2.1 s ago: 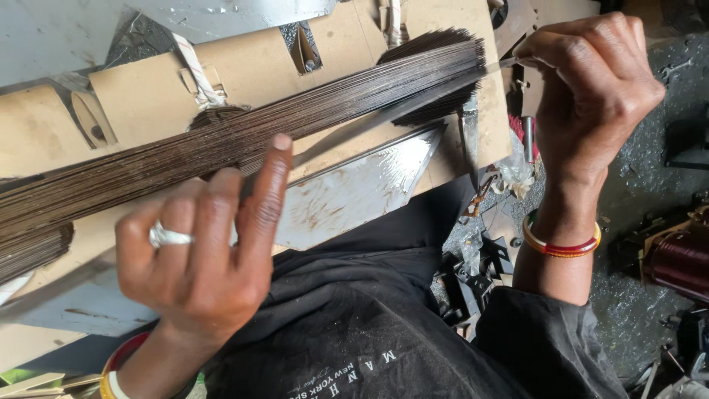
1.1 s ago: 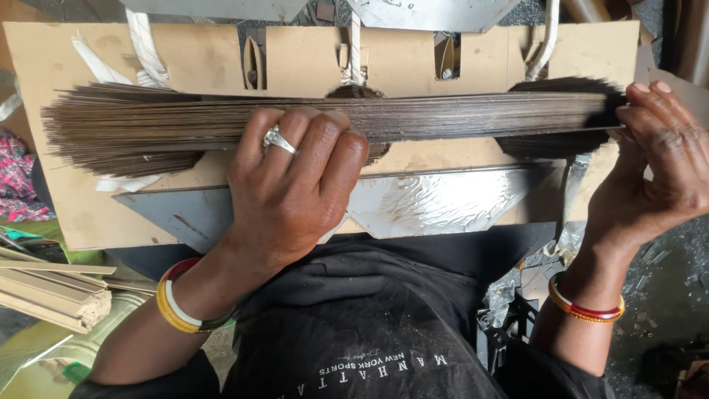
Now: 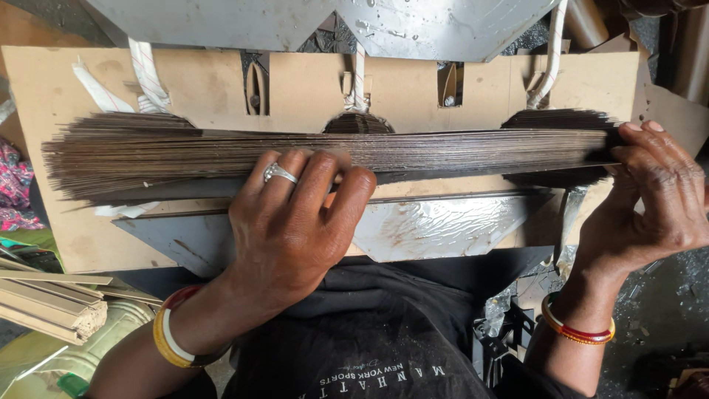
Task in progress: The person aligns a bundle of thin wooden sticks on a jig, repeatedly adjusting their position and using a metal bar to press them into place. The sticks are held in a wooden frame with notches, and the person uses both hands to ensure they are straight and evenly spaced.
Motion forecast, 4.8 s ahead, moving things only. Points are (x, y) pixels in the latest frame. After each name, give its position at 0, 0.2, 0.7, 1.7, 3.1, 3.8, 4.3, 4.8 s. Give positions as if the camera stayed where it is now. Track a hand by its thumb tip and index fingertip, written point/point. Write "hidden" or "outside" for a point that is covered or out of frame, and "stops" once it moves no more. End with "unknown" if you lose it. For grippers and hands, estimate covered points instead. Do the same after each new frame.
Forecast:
notched grey metal sheet: (368, 217) (368, 217) (368, 217) (348, 213) (335, 214) (343, 176) (350, 171) hidden
left hand: (344, 170)/(342, 184) (348, 159)/(342, 181) (337, 186)/(354, 101) (338, 257)/(321, 202) (89, 203)/(89, 208) (19, 179)/(21, 193) (81, 204)/(79, 205) (179, 194)/(144, 111)
right hand: (615, 155)/(613, 154) (611, 155)/(604, 151) (497, 210)/(546, 102) (369, 257)/(383, 199) (406, 228)/(410, 218) (380, 193)/(393, 174) (430, 177)/(446, 181) (419, 181)/(454, 139)

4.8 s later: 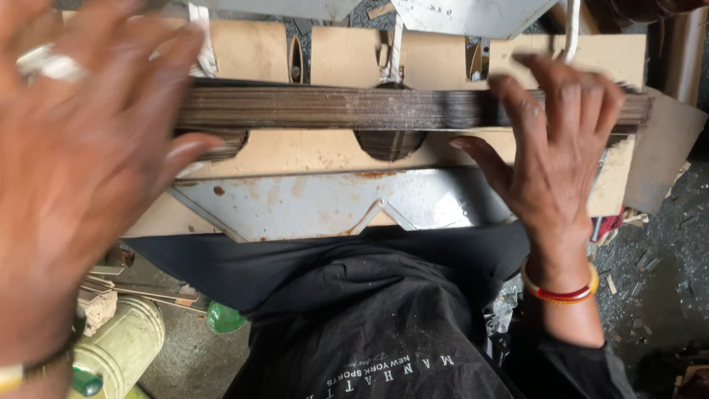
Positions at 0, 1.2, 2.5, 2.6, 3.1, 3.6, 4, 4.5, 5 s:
notched grey metal sheet: (380, 187) (378, 183) (358, 210) (376, 204) (390, 155) (395, 134) (366, 133) hidden hidden
left hand: (213, 143)/(187, 39) (371, 231)/(354, 165) (348, 212)/(360, 195) (357, 202)/(376, 185) (425, 129)/(455, 112) (423, 127)/(428, 119) (382, 111)/(380, 129) (382, 149)/(401, 50) (351, 137)/(371, 55)
right hand: (457, 138)/(498, 86) (399, 228)/(419, 164) (557, 204)/(537, 194) (607, 182)/(588, 179) (675, 135)/(668, 124) (653, 132)/(657, 118) (628, 119)/(623, 111) (532, 157)/(571, 50) (471, 150)/(504, 61)

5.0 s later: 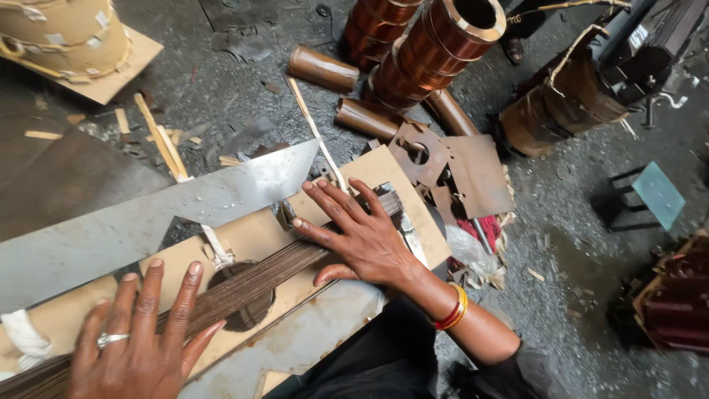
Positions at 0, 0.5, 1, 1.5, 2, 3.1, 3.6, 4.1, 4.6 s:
notched grey metal sheet: (260, 355) (260, 355) (260, 355) (260, 355) (260, 355) (269, 344) (272, 328) (278, 315) (267, 333)
left hand: (215, 329)/(195, 267) (218, 314)/(160, 303) (189, 333)/(129, 327) (236, 286)/(167, 283) (230, 318)/(183, 272) (266, 384)/(222, 349) (284, 381)/(234, 333) (264, 352)/(256, 342) outside
right hand: (313, 286)/(295, 220) (306, 265)/(302, 215) (307, 270)/(312, 234) (306, 245)/(305, 201) (321, 237)/(327, 186) (285, 376)/(272, 314) (281, 342)/(271, 287) (336, 281)/(321, 262) (364, 297)/(352, 286)

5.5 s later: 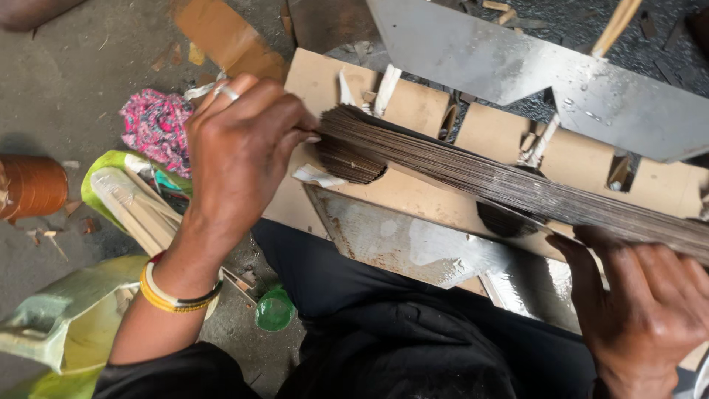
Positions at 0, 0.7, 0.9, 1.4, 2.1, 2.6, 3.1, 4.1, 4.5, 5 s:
notched grey metal sheet: (504, 207) (520, 218) (525, 218) (534, 220) hidden hidden hidden hidden hidden hidden
notched grey metal sheet: (482, 257) (482, 257) (482, 257) (482, 257) (482, 257) (482, 257) (490, 268) (558, 254) (563, 245) (517, 229)
left hand: (310, 136)/(301, 129) (317, 165)/(329, 154) (390, 180)/(405, 145) (515, 201)/(514, 206) (477, 216)/(542, 145) (478, 293)/(517, 247) (459, 292)/(464, 240) (526, 250)/(558, 231) (568, 244)/(575, 235) (536, 229)/(522, 234)
right hand: (568, 245)/(588, 232) (595, 244)/(629, 247) (597, 237)/(628, 236) (585, 238)/(617, 235) (600, 251)/(653, 199) (541, 286)/(606, 254) (493, 302)/(535, 256) outside outside outside

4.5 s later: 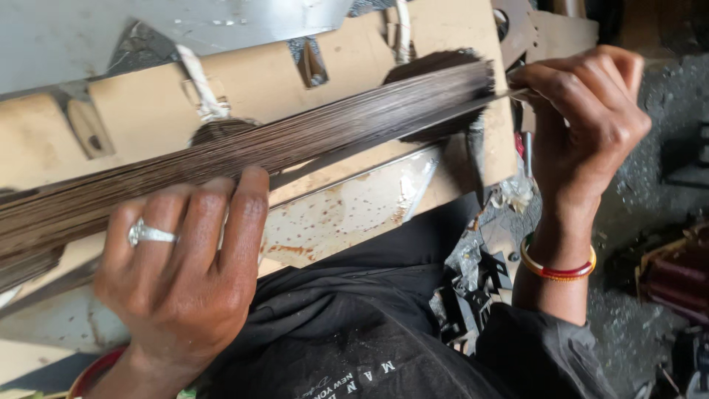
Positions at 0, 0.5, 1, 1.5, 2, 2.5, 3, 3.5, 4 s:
notched grey metal sheet: (260, 186) (218, 195) (224, 196) (223, 190) (237, 177) hidden hidden hidden hidden
notched grey metal sheet: (271, 231) (271, 231) (271, 231) (271, 231) (271, 231) (271, 231) (271, 231) (256, 223) (275, 211)
left hand: (248, 190)/(247, 177) (212, 195)/(198, 214) (204, 196)/(202, 205) (189, 181)/(197, 174) (242, 193)/(214, 85) (219, 209)/(207, 119) (240, 248)/(252, 219) (262, 266)/(208, 216) (253, 254)/(240, 238)
right hand: (528, 91)/(527, 81) (493, 76)/(487, 67) (492, 68)/(488, 74) (485, 79)/(473, 76) (405, 151)/(356, 80) (388, 98)/(309, 156) (315, 206)/(282, 186) (297, 253)/(282, 187) (344, 219)/(353, 195)

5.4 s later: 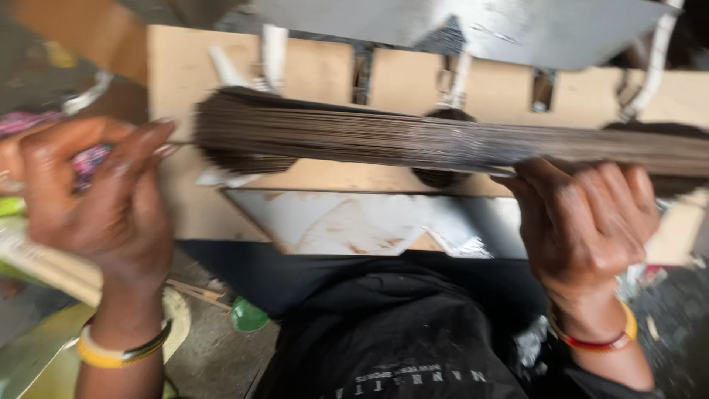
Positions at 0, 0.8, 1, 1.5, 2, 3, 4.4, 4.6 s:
notched grey metal sheet: (443, 168) (448, 165) (448, 160) (428, 163) hidden hidden hidden hidden
notched grey metal sheet: (424, 213) (424, 213) (424, 213) (424, 213) (424, 213) (435, 215) (461, 172) (446, 171)
left hand: (155, 153)/(154, 139) (431, 150)/(430, 160) (433, 149)/(436, 147) (383, 180)/(432, 90) (410, 188)/(464, 125) (399, 255)/(397, 194) (460, 176)/(455, 173) (446, 161)/(441, 176)
right hand: (507, 174)/(532, 166) (515, 168)/(543, 172) (497, 163)/(539, 151) (521, 169)/(516, 118) (544, 165)/(534, 136) (443, 249)/(478, 195) outside outside/(706, 162)

